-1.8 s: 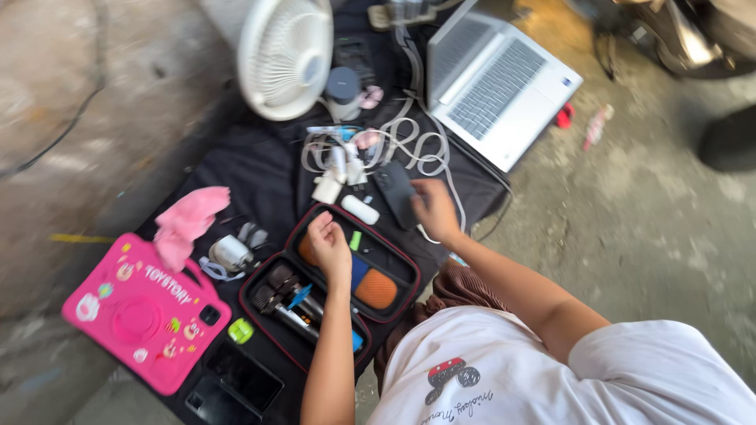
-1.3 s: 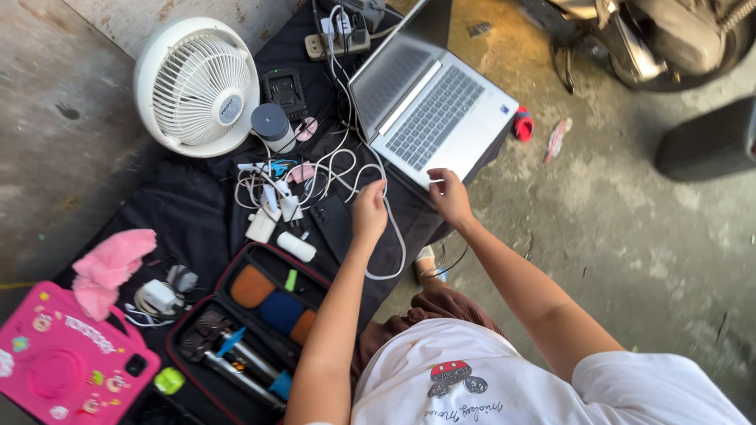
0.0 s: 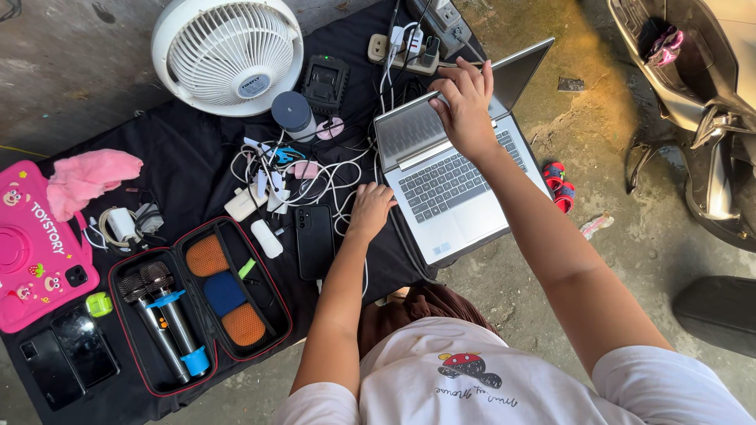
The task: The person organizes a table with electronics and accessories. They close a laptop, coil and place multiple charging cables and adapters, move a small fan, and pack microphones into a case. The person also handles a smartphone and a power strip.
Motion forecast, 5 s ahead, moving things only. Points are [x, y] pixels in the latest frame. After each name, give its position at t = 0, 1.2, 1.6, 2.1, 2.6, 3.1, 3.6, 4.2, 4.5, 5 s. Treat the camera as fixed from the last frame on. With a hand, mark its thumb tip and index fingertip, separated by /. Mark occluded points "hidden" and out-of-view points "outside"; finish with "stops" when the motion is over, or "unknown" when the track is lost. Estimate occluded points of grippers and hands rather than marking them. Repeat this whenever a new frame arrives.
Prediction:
silver HP laptop: [461, 171] [477, 184] [469, 187] [462, 186] [468, 193] stops
black laptop power adapter with cord: hidden [423, 119] [423, 119] [423, 119] [423, 119] [423, 129] [465, 103] [522, 78] [514, 112] [374, 257]
white phone charging cable: [340, 195] [340, 195] [340, 195] [340, 195] [340, 195] [347, 185] [351, 178] [354, 207] stops
left hand: [396, 201]/[389, 199] [400, 195]/[407, 202] [411, 207]/[413, 212] [415, 216]/[403, 214] [395, 202]/[385, 191] [364, 190]/[362, 188] [357, 177]/[335, 157] [429, 156]/[426, 152] [327, 190]/[337, 193] [125, 243]/[126, 224]
right hand: [430, 100]/[432, 88] [478, 205]/[476, 204] [539, 169]/[561, 154] [528, 175]/[542, 165] [437, 157]/[433, 138] [432, 140]/[415, 111] [459, 129]/[456, 85] [508, 148]/[507, 79] [499, 165]/[500, 105] [377, 233]/[377, 209]

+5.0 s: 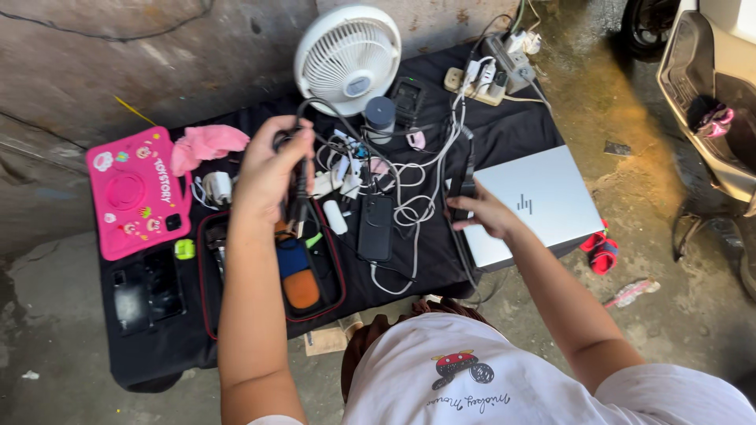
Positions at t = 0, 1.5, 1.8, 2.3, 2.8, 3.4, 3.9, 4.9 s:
black laptop power adapter with cord: [463, 198] [402, 243] [386, 255] [378, 261] [389, 256] [394, 259] [399, 256] [393, 247]
left hand: [308, 135]/[306, 126] [312, 204]/[311, 186] [312, 170]/[325, 149] [347, 161]/[383, 171] [304, 151]/[324, 159] [333, 170]/[358, 174] [354, 180]/[357, 185] [355, 178]/[362, 185]
right hand: [453, 201]/[454, 185] [433, 80]/[416, 86] [365, 137]/[353, 134] [332, 145]/[307, 124] [375, 186]/[341, 185] [350, 205]/[354, 207] [367, 211]/[369, 204] [368, 227]/[370, 229]

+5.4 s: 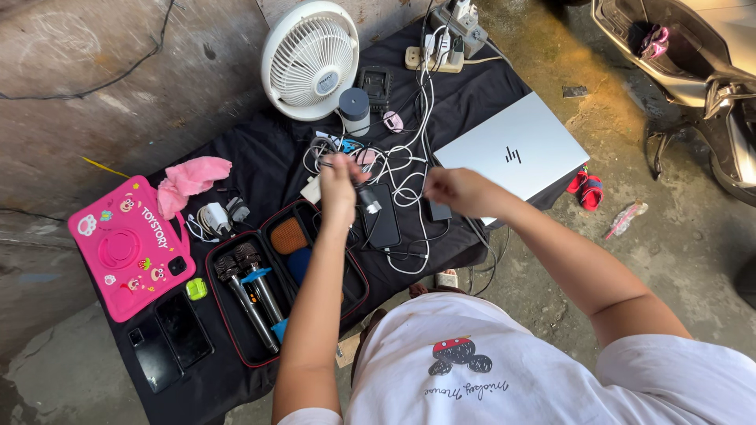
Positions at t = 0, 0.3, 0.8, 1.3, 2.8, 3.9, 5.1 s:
black laptop power adapter with cord: [438, 208] [439, 201] [446, 200] [449, 203] [426, 200] [444, 172] [452, 192]
black twist tie: hidden [473, 160] [504, 168] stops
left hand: [337, 151]/[350, 159] [312, 131]/[334, 148] [352, 82]/[372, 105] [331, 140]/[333, 156] [262, 97]/[280, 108] [393, 191]/[375, 200] [411, 184]/[421, 180]
right hand: [432, 197]/[431, 195] [477, 170]/[481, 170] [434, 172]/[449, 141] [419, 181]/[406, 180] [399, 199]/[386, 192] [396, 138]/[385, 130] [428, 125]/[418, 130]

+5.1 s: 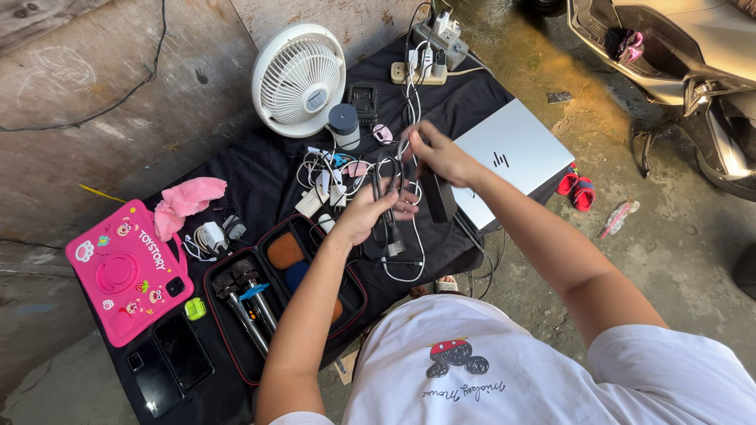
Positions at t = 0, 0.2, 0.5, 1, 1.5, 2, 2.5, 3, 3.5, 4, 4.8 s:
black laptop power adapter with cord: [437, 196] [437, 205] [436, 209] [429, 220] [436, 221] [441, 217] [425, 223] [423, 229] [426, 228] [432, 225] [425, 216]
black twist tie: [470, 192] [470, 192] [470, 192] [470, 192] [486, 147] hidden hidden hidden hidden hidden hidden
left hand: [396, 191]/[407, 186] [399, 193]/[411, 190] [403, 192]/[409, 210] [404, 201]/[405, 216] [405, 185]/[405, 204] [418, 186]/[419, 198] [417, 197]/[411, 206] [410, 192]/[372, 177] [383, 172]/[384, 178] [394, 185]/[389, 188] [394, 194]/[391, 187]
right hand: [409, 132]/[401, 138] [406, 146]/[393, 152] [417, 170]/[390, 171] [418, 184]/[411, 189] [465, 175]/[472, 171] [443, 209]/[437, 208] [408, 201]/[404, 201] [400, 202]/[390, 200] [392, 180]/[409, 199] [394, 180]/[398, 196] [394, 181]/[392, 197]

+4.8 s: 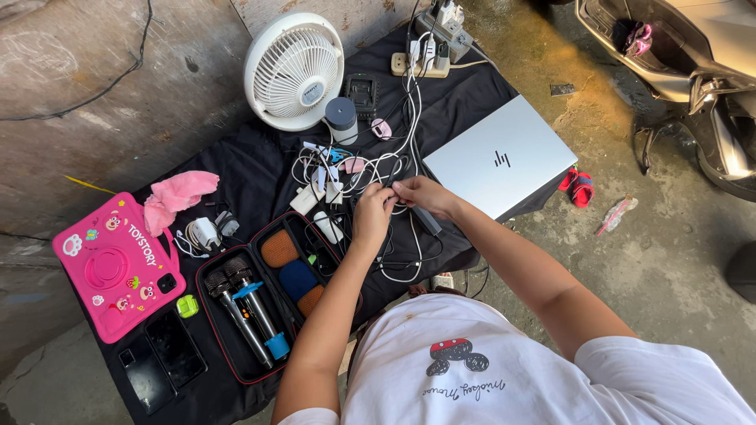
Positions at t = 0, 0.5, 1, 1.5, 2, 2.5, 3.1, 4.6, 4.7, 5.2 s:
black laptop power adapter with cord: [426, 220] [431, 221] [434, 224] [437, 229] [432, 228] [429, 225] [425, 230] [410, 219] [411, 221] [418, 219]
left hand: [395, 198]/[393, 190] [392, 202]/[377, 186] [389, 179]/[394, 182] [406, 172]/[400, 164] [400, 161]/[405, 168] [407, 190]/[406, 157] [394, 160]/[399, 175] [382, 173]/[396, 182] [381, 172]/[396, 181] [394, 163]/[410, 164]
right hand: [395, 183]/[393, 198] [393, 193]/[394, 196] [418, 195]/[412, 189] [416, 182]/[416, 176] [425, 176]/[411, 167] [417, 170]/[415, 162] [417, 177]/[404, 166] [396, 220]/[398, 205] [397, 223]/[403, 206] [404, 213]/[404, 192]

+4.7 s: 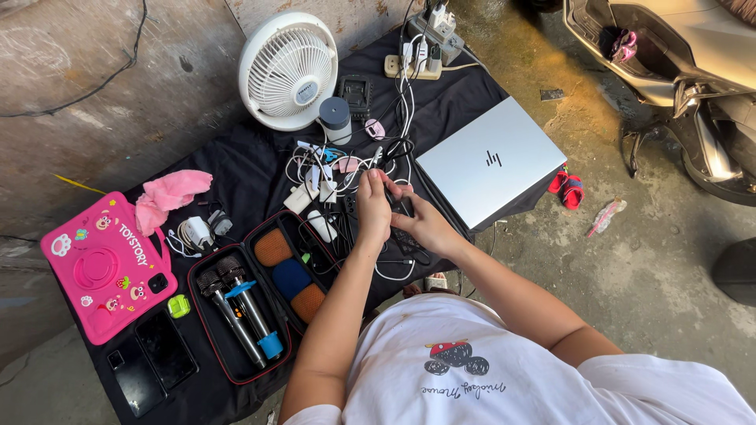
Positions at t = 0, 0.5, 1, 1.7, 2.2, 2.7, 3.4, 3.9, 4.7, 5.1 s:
black laptop power adapter with cord: [403, 216] [410, 213] [412, 208] [407, 201] [373, 151] [326, 134] [317, 151] [269, 147] [276, 224] [266, 228]
left hand: [373, 168]/[388, 177] [385, 157]/[401, 159] [428, 219]/[402, 188] [423, 213]/[396, 185] [375, 141]/[357, 125] [297, 127]/[312, 113] [319, 178]/[301, 121] [284, 140]/[293, 122] [279, 205]/[281, 194] [249, 204]/[259, 190]
right hand: [389, 218]/[395, 201] [396, 207]/[396, 187] [430, 155]/[413, 165] [420, 141]/[400, 155] [409, 204]/[376, 191] [418, 124]/[412, 137] [322, 144]/[325, 111] [286, 125]/[269, 77] [303, 150]/[298, 154] [283, 164]/[279, 159]

